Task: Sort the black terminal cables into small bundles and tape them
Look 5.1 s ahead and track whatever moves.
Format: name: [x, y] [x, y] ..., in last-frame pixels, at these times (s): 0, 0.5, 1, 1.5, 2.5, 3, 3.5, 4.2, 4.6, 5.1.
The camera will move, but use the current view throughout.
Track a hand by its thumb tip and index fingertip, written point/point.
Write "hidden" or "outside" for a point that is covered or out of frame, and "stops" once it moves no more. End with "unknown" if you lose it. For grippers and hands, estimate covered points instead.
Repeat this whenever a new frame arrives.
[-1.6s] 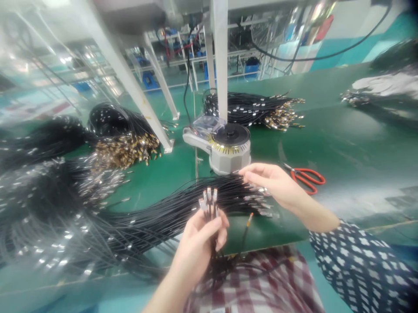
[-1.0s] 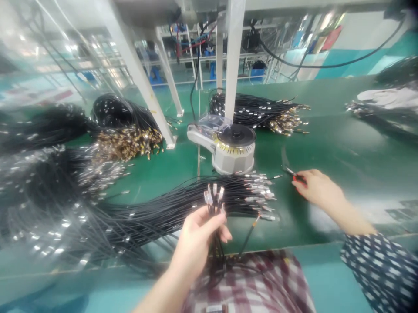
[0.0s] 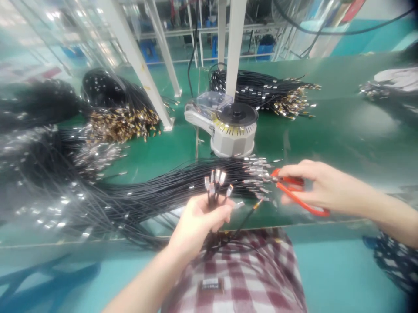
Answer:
red-handled scissors: [300, 186] [285, 207] [287, 210] [281, 211] [278, 210] [280, 212] [297, 187] [314, 162] stops
small bundle of black terminal cables: [216, 194] [220, 199] [220, 202] [217, 201] [212, 201] [215, 200] [214, 192] [136, 176] [192, 187] [199, 188]
left hand: [233, 207]/[231, 210] [239, 216]/[239, 217] [239, 219]/[238, 220] [237, 220]/[236, 222] [232, 219]/[231, 219] [234, 219]/[232, 219] [226, 199]/[230, 200] [168, 178]/[169, 181] [207, 197]/[212, 202] [214, 197]/[217, 202]

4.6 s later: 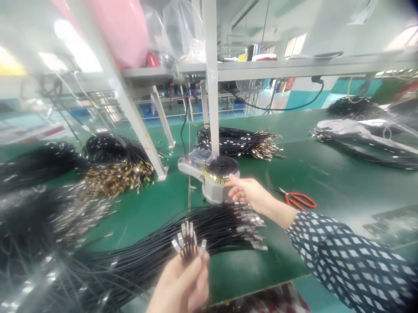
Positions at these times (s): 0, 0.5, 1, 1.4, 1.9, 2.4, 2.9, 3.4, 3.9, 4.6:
small bundle of black terminal cables: [189, 246] [196, 246] [196, 246] [195, 248] [195, 246] [201, 243] [203, 243] [203, 243] [191, 253] [188, 251]
yellow tape pieces: hidden hidden [238, 165] [228, 169] [223, 218] [226, 254] [227, 233] [216, 229] [217, 225] [214, 230]
left hand: [204, 256]/[210, 261] [211, 255]/[215, 261] [211, 258]/[214, 262] [209, 258]/[213, 263] [211, 254]/[214, 259] [222, 252]/[218, 257] [218, 247]/[216, 246] [215, 249]/[216, 251] [216, 258]/[207, 253] [214, 254]/[207, 244]
right hand: [227, 178]/[226, 188] [226, 175]/[228, 178] [224, 175]/[232, 172] [219, 180]/[225, 171] [224, 209]/[222, 213] [223, 242]/[232, 266] [226, 245]/[229, 251] [215, 238]/[219, 232] [213, 241]/[218, 226] [211, 249]/[216, 255]

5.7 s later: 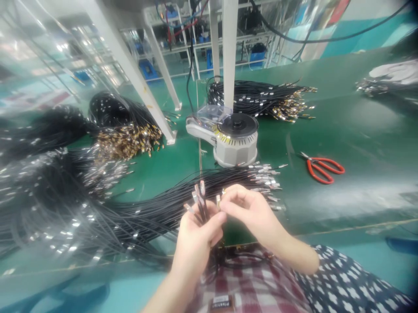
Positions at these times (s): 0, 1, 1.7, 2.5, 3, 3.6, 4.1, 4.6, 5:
small bundle of black terminal cables: [202, 205] [199, 208] [204, 210] [194, 199] [206, 204] [211, 208] [211, 209] [211, 210] [205, 207]
yellow tape pieces: [223, 192] [221, 189] [220, 192] [230, 183] [235, 190] [233, 190] [233, 193] [234, 194] hidden
left hand: [226, 211]/[216, 212] [222, 209]/[219, 217] [230, 223]/[222, 224] [215, 202]/[216, 204] [225, 206]/[219, 209] [234, 214]/[230, 206] [236, 216]/[232, 208] [235, 215]/[231, 207] [228, 209]/[227, 214]
right hand: [222, 204]/[227, 210] [220, 203]/[224, 213] [225, 219]/[225, 220] [230, 204]/[233, 211] [238, 195]/[241, 195] [240, 211]/[242, 197] [244, 213]/[240, 198] [243, 211]/[239, 197] [239, 210]/[237, 196]

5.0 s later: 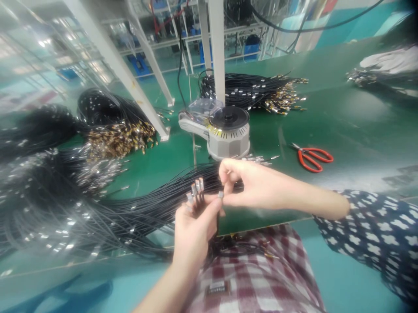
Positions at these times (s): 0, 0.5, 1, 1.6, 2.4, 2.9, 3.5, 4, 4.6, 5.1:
small bundle of black terminal cables: [198, 199] [191, 196] [194, 197] [199, 196] [198, 197] [209, 194] [204, 208] stops
yellow tape pieces: hidden hidden hidden hidden hidden hidden hidden [235, 200] [227, 203] [226, 202]
left hand: [220, 200]/[219, 205] [210, 196]/[210, 199] [215, 202]/[210, 203] [217, 201]/[211, 202] [215, 200]/[217, 211] [220, 197]/[227, 201] [234, 213]/[228, 212] [227, 203]/[221, 203] [231, 210]/[225, 203] [231, 211]/[224, 203]
right hand: [230, 200]/[228, 187] [217, 197]/[217, 198] [213, 194]/[217, 202] [213, 194]/[218, 201] [214, 190]/[213, 198] [224, 177]/[223, 182] [222, 203]/[230, 210] [236, 188]/[236, 191] [232, 208]/[231, 193] [231, 207]/[230, 194]

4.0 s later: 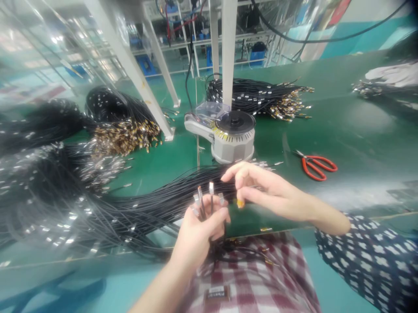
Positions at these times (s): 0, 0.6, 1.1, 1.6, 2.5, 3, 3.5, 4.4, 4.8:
small bundle of black terminal cables: [204, 206] [204, 209] [205, 209] [205, 209] [196, 202] [199, 204] [202, 199] [219, 203] [219, 203]
yellow tape pieces: [240, 203] [231, 206] [230, 205] [229, 205] hidden hidden hidden hidden hidden
left hand: [231, 206]/[224, 205] [235, 213]/[228, 206] [235, 214]/[227, 206] [233, 213]/[228, 206] [218, 201]/[219, 206] [225, 207]/[213, 209] [222, 204]/[220, 209] [237, 215]/[234, 215] [241, 214]/[235, 214]
right hand: [241, 191]/[241, 194] [236, 211]/[236, 196] [235, 210]/[235, 197] [233, 208]/[233, 196] [228, 199]/[229, 201] [226, 202]/[229, 207] [224, 201]/[228, 207] [228, 196]/[233, 204] [230, 200]/[237, 209]

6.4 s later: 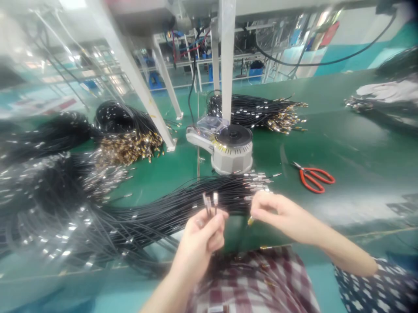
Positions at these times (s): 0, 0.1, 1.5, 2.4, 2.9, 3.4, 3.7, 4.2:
small bundle of black terminal cables: [211, 210] [223, 215] [218, 213] [222, 216] [223, 214] [221, 216] [184, 222] [205, 206]
left hand: [225, 213]/[228, 220] [235, 218]/[238, 226] [237, 221]/[235, 234] [237, 224]/[239, 225] [231, 212]/[235, 214] [225, 216]/[232, 222] [194, 216]/[202, 227] [225, 211]/[222, 214]
right hand: [249, 211]/[257, 223] [244, 213]/[252, 226] [232, 214]/[241, 224] [241, 219]/[248, 227] unknown

